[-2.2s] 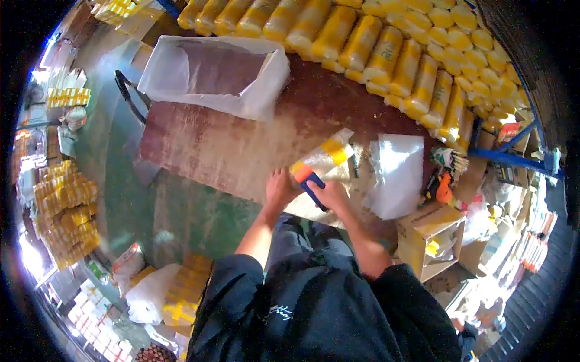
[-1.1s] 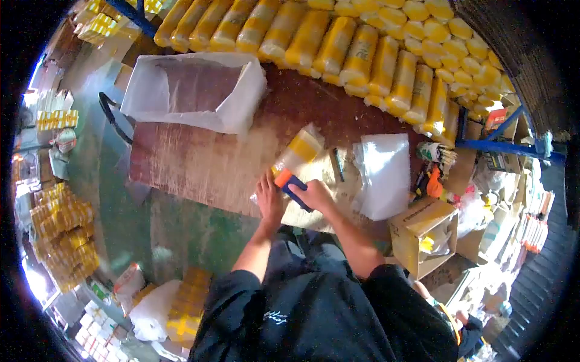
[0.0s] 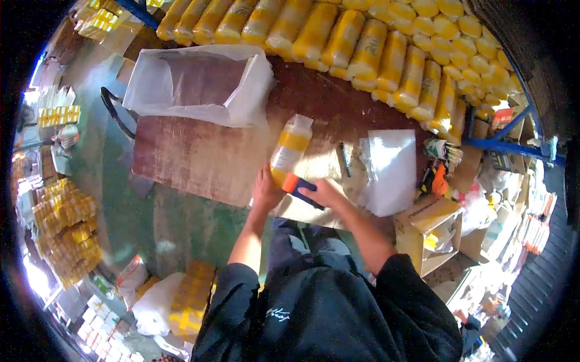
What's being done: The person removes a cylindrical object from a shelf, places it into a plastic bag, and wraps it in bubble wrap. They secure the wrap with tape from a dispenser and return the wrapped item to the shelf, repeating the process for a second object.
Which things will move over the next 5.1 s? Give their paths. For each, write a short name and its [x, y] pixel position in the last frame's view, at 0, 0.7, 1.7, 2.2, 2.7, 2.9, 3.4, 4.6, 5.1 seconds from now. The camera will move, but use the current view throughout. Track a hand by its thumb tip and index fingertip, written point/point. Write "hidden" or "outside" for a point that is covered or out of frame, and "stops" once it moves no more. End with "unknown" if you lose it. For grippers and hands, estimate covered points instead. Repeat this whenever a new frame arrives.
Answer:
yellow-taped wrapped cylinder: [289, 152] [291, 189] [304, 210] [306, 210] [301, 212] [295, 204] [300, 207] [290, 205] [274, 195]
orange and blue tape dispenser: [300, 188] [344, 186] [352, 192] [352, 192] [352, 192] [352, 192] [349, 191] [314, 210] [300, 204]
left hand: [287, 187]/[265, 162] [276, 168]/[295, 169] [293, 195]/[294, 194] [307, 228]/[308, 224] [299, 196]/[294, 176] [284, 204]/[271, 194] [304, 212]/[288, 197] [293, 199]/[287, 191] [269, 181]/[264, 165]
right hand: [300, 190]/[308, 197] [341, 193]/[346, 187] [322, 224]/[319, 217] [310, 208]/[313, 205] [300, 213]/[311, 198] [302, 200]/[314, 194] [342, 204]/[353, 193] [314, 221]/[326, 222] [301, 213]/[314, 216]

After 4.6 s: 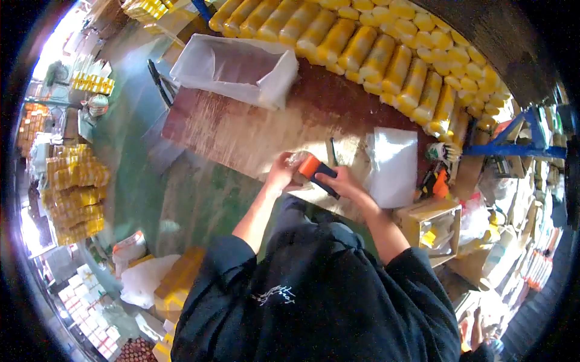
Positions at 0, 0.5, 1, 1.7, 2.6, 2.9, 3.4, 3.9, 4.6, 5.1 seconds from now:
yellow-taped wrapped cylinder: [297, 167] [286, 153] [282, 145] [316, 161] [261, 146] [282, 147] [296, 151] [306, 146] [321, 167] [360, 180]
orange and blue tape dispenser: [317, 172] [306, 169] [320, 180] [336, 175] [277, 147] [302, 161] [329, 183] [318, 157] [342, 192] [339, 175]
left hand: [301, 159]/[296, 156] [283, 142]/[281, 129] [285, 147]/[282, 131] [310, 178]/[320, 148] [259, 157]/[259, 135] [276, 166]/[281, 135] [303, 175]/[315, 158] [303, 165]/[305, 129] [318, 169]/[315, 150] [343, 160]/[345, 136]
right hand: [316, 177]/[327, 185] [305, 173]/[317, 184] [318, 181]/[333, 189] [337, 177]/[344, 189] [272, 146]/[290, 152] [298, 163]/[313, 168] [333, 185]/[339, 194] [321, 162]/[328, 171] [323, 180]/[327, 179] [362, 181]/[356, 174]

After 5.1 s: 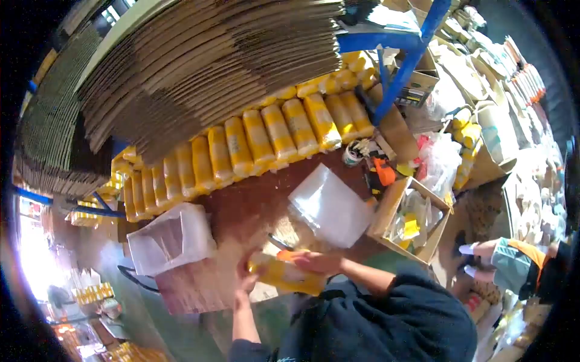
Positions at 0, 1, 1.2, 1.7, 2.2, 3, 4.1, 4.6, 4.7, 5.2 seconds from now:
yellow-taped wrapped cylinder: [286, 274] [351, 128] [346, 116] stops
cream cylindrical roll: hidden hidden hidden hidden hidden [182, 226] [270, 310] [274, 308] [279, 309] [262, 316]
clear bubble wrap bag: hidden hidden hidden [315, 207] [306, 208] [311, 218] [271, 254] [253, 249] [254, 254] [257, 303]
left hand: [267, 267]/[255, 249] [262, 299]/[266, 301] [210, 270]/[210, 271] [202, 230]/[199, 224] [201, 230]/[195, 225] [191, 224]/[187, 234] [276, 316]/[249, 290] [276, 312]/[259, 289] [280, 315]/[262, 293] [242, 309]/[256, 296]
right hand: [295, 267]/[291, 262] [340, 112]/[342, 102] [322, 126]/[324, 126] [304, 191]/[313, 190] [294, 207]/[301, 210] [308, 223]/[312, 223] [260, 260]/[264, 258] [279, 276]/[276, 273] [281, 280]/[271, 272] [278, 325]/[274, 313]

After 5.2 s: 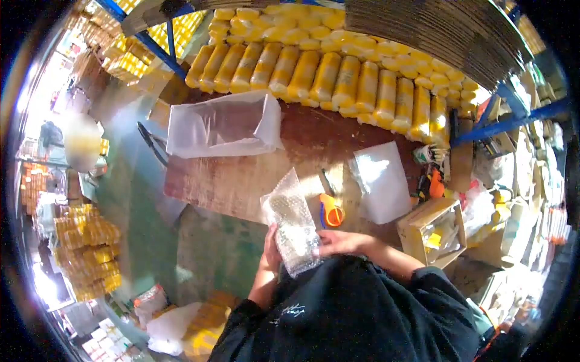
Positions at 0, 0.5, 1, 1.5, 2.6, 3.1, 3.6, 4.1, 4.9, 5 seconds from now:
cream cylindrical roll: [293, 237] [287, 214] [285, 208] [287, 209] [294, 211] [291, 204] [285, 212] [304, 212] [309, 210] [309, 210]
clear bubble wrap bag: [291, 223] [284, 205] [285, 209] [287, 210] [291, 210] [290, 204] [283, 213] [299, 213] [306, 212] [306, 212]
left hand: [274, 220]/[293, 216] [270, 206]/[287, 203] [265, 213]/[268, 207] [265, 207]/[265, 204] [293, 202]/[285, 202] [300, 202]/[280, 185] [303, 214]/[298, 189] [310, 214]/[309, 199] [317, 211]/[321, 207] [317, 214]/[321, 210]
right hand: [313, 253]/[306, 241] [299, 210]/[304, 212] [300, 226]/[299, 223] [301, 228]/[301, 226] [296, 210]/[304, 208] [317, 217]/[332, 212] [333, 221]/[337, 213] [322, 221]/[330, 209] [326, 223]/[334, 214] [328, 223]/[334, 214]

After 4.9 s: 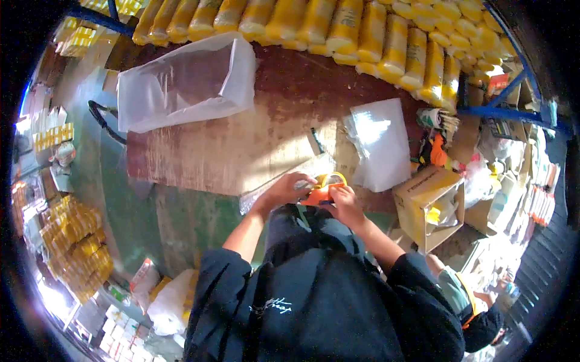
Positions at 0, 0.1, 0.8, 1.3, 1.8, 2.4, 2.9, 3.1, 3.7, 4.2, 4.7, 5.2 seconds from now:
orange and blue tape dispenser: [324, 191] [325, 191] [325, 188] [327, 191] [314, 205] [320, 203] [323, 189] [322, 189] [320, 185] [311, 172] [306, 164] [309, 170]
cream cylindrical roll: [292, 182] [292, 182] [292, 182] [292, 182] [292, 182] [292, 182] [292, 182] [292, 182] [299, 182] [292, 177] [282, 164] [285, 164]
clear bubble wrap bag: [288, 184] [288, 184] [288, 184] [288, 184] [288, 184] [288, 184] [288, 184] [288, 184] [293, 185] [288, 179] [278, 168] [281, 166]
left hand: [310, 191]/[314, 184] [310, 194]/[314, 187] [307, 186]/[310, 185] [302, 168]/[303, 168] [297, 184]/[299, 183] [299, 180]/[299, 179] [303, 170]/[304, 170] [306, 170]/[305, 165] [312, 192]/[304, 163] [300, 187]/[287, 159] [294, 175]/[278, 147] [292, 174]/[280, 147]
right hand: [322, 205]/[331, 194] [323, 204]/[331, 194] [323, 204]/[330, 190] [328, 202]/[339, 197] [314, 220]/[311, 213] [322, 219]/[322, 219] [321, 203]/[325, 204] [320, 202]/[323, 203] [318, 193]/[324, 197] [311, 182]/[320, 191] [302, 170]/[310, 183] [304, 175]/[314, 187]

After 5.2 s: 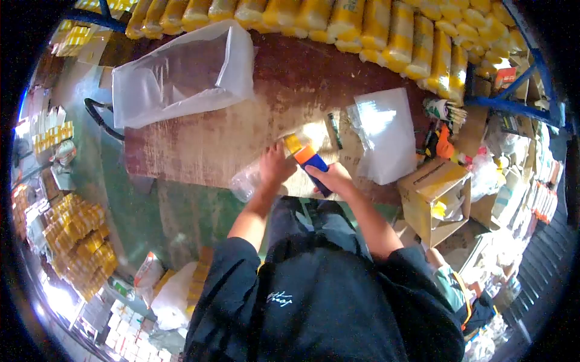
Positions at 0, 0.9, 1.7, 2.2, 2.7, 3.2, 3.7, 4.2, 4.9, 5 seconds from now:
orange and blue tape dispenser: [311, 163] [305, 154] [323, 158] [311, 163] [289, 158] [282, 152] [288, 154] stops
cream cylindrical roll: [286, 156] [285, 156] [286, 149] [291, 138] [279, 133] [276, 123] [272, 121] [272, 118] [264, 122] [262, 123]
clear bubble wrap bag: [282, 158] [280, 160] [281, 153] [291, 138] [279, 133] [277, 123] [272, 121] [272, 118] [265, 123] [262, 123]
left hand: [294, 167]/[280, 139] [290, 161]/[276, 135] [292, 154]/[279, 125] [287, 173]/[267, 148] [279, 162]/[255, 140] [280, 158]/[257, 137] [270, 158]/[251, 139] [273, 155]/[253, 134] [273, 160]/[248, 140] [269, 165]/[253, 142]
right hand: [306, 168]/[317, 180] [299, 162]/[310, 171] [316, 161]/[326, 170] [311, 171]/[317, 181] [286, 162]/[299, 172] [280, 156]/[293, 167] [284, 158]/[297, 169] [280, 157]/[294, 167] [278, 161]/[295, 169] [282, 162]/[297, 170]

